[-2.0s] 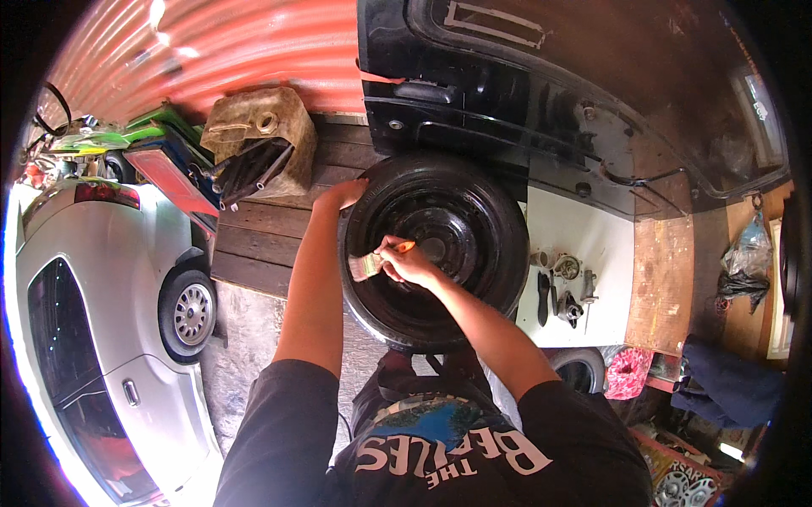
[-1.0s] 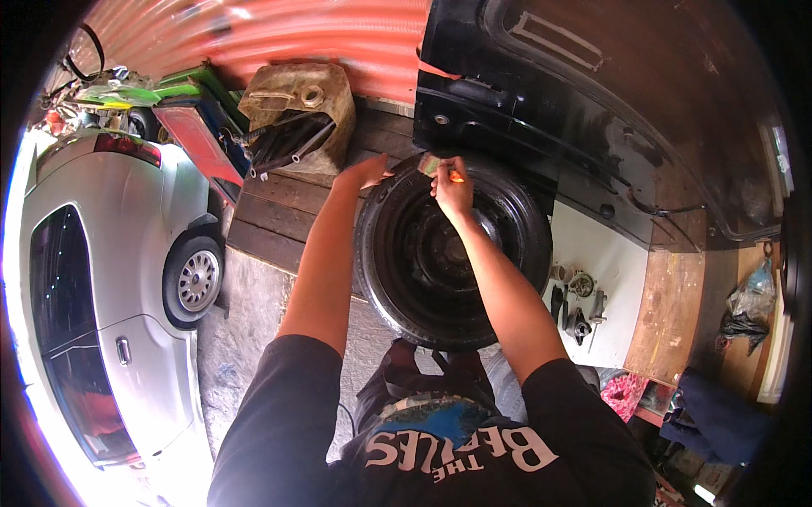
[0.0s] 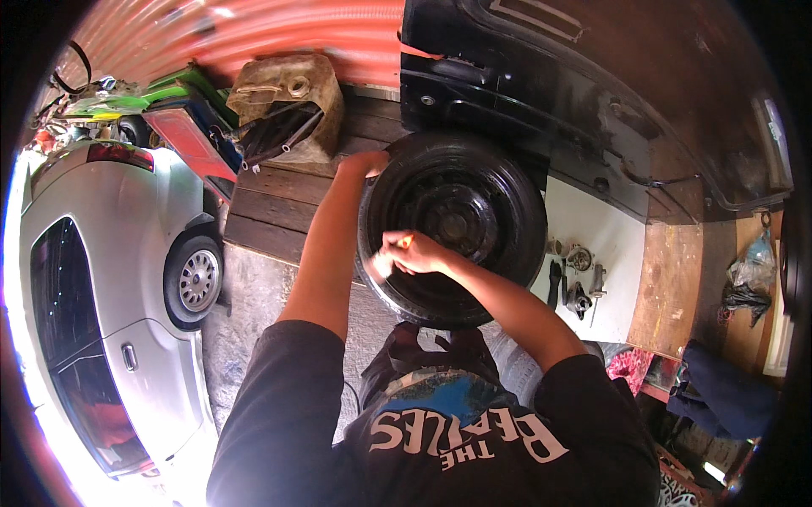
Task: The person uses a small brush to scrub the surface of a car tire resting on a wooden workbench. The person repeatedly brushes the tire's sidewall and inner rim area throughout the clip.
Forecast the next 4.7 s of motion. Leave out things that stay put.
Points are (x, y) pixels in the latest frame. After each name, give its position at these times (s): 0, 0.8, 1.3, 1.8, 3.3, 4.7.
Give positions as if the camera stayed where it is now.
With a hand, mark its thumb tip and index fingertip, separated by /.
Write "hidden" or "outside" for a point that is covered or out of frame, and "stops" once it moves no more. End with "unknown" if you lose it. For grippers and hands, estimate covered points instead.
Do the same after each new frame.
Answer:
small paintbrush with orange handle: (386, 259) (480, 286) (539, 212) (524, 278) (541, 257) (543, 203)
left hand: (392, 164)/(384, 166) (383, 160)/(400, 138) (378, 163)/(399, 136) (380, 160)/(399, 138) (382, 159)/(400, 138) (374, 166)/(397, 136)
right hand: (385, 249)/(390, 257) (474, 284)/(478, 286) (535, 214)/(540, 212) (525, 275)/(526, 277) (542, 253)/(545, 257) (542, 205)/(546, 202)

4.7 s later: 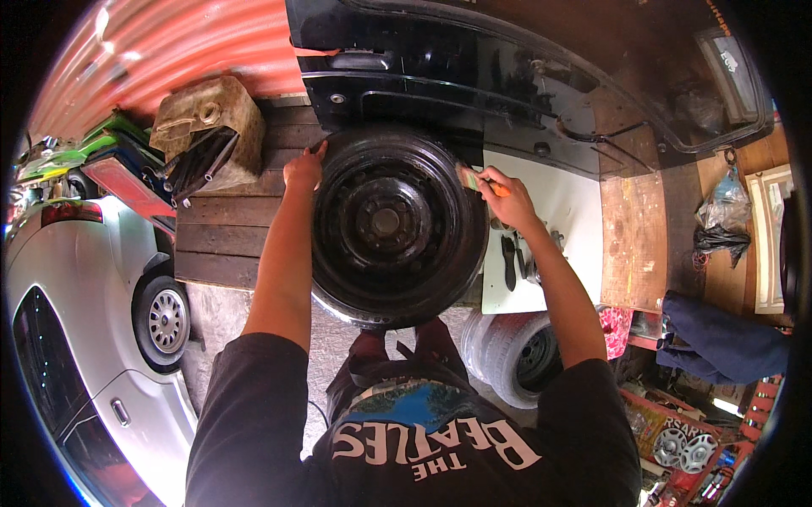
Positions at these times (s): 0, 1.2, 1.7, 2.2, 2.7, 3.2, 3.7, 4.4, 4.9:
small paintbrush with orange handle: (482, 183) (487, 187) (496, 221) (495, 250) (495, 182) (462, 292) (498, 185) (455, 295) (483, 162)
right hand: (481, 186)/(486, 181) (489, 182)/(492, 185) (496, 217)/(498, 221) (496, 243)/(497, 247) (496, 186)/(499, 186) (465, 284)/(466, 288) (495, 193)/(499, 190) (461, 293)/(460, 292) (484, 162)/(489, 162)

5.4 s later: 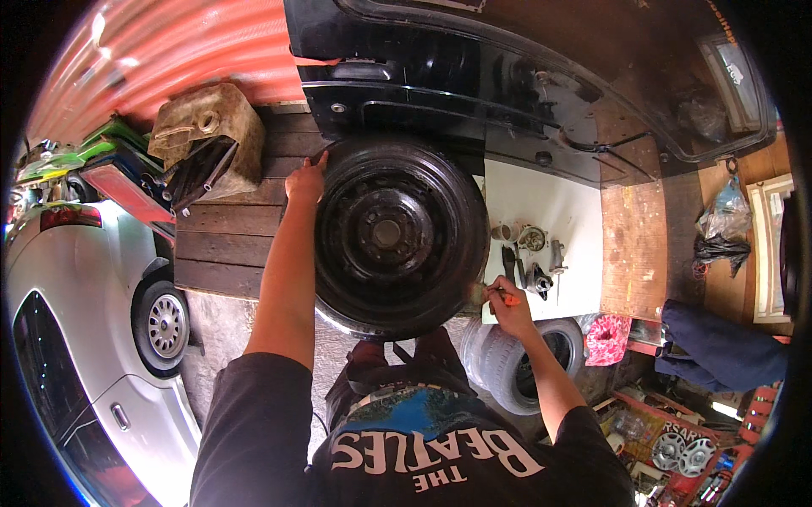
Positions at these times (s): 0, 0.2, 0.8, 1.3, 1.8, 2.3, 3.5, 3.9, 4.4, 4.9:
small paintbrush with orange handle: (491, 294) (475, 279) (487, 197) (519, 267) (493, 313) (498, 245) (467, 281) (397, 321) (472, 248) (364, 311)
right hand: (488, 287)/(492, 291) (479, 271)/(483, 276) (488, 197)/(493, 199) (525, 269)/(521, 272) (504, 312)/(499, 317) (497, 251)/(500, 251) (469, 287)/(466, 276) (405, 319)/(404, 320) (471, 252)/(472, 243) (370, 305)/(367, 311)

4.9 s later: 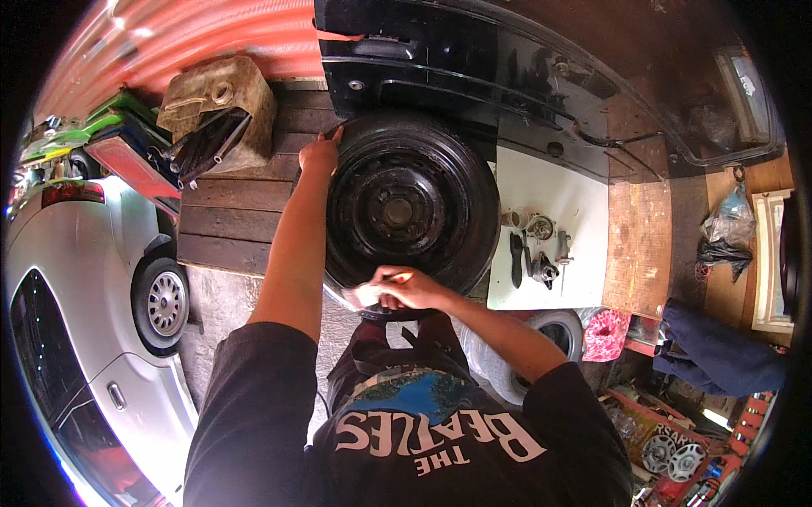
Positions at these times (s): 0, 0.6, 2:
small paintbrush with orange handle: (372, 290) (468, 169) (360, 186)
right hand: (378, 284)/(375, 290) (463, 178)/(468, 167) (365, 171)/(364, 177)

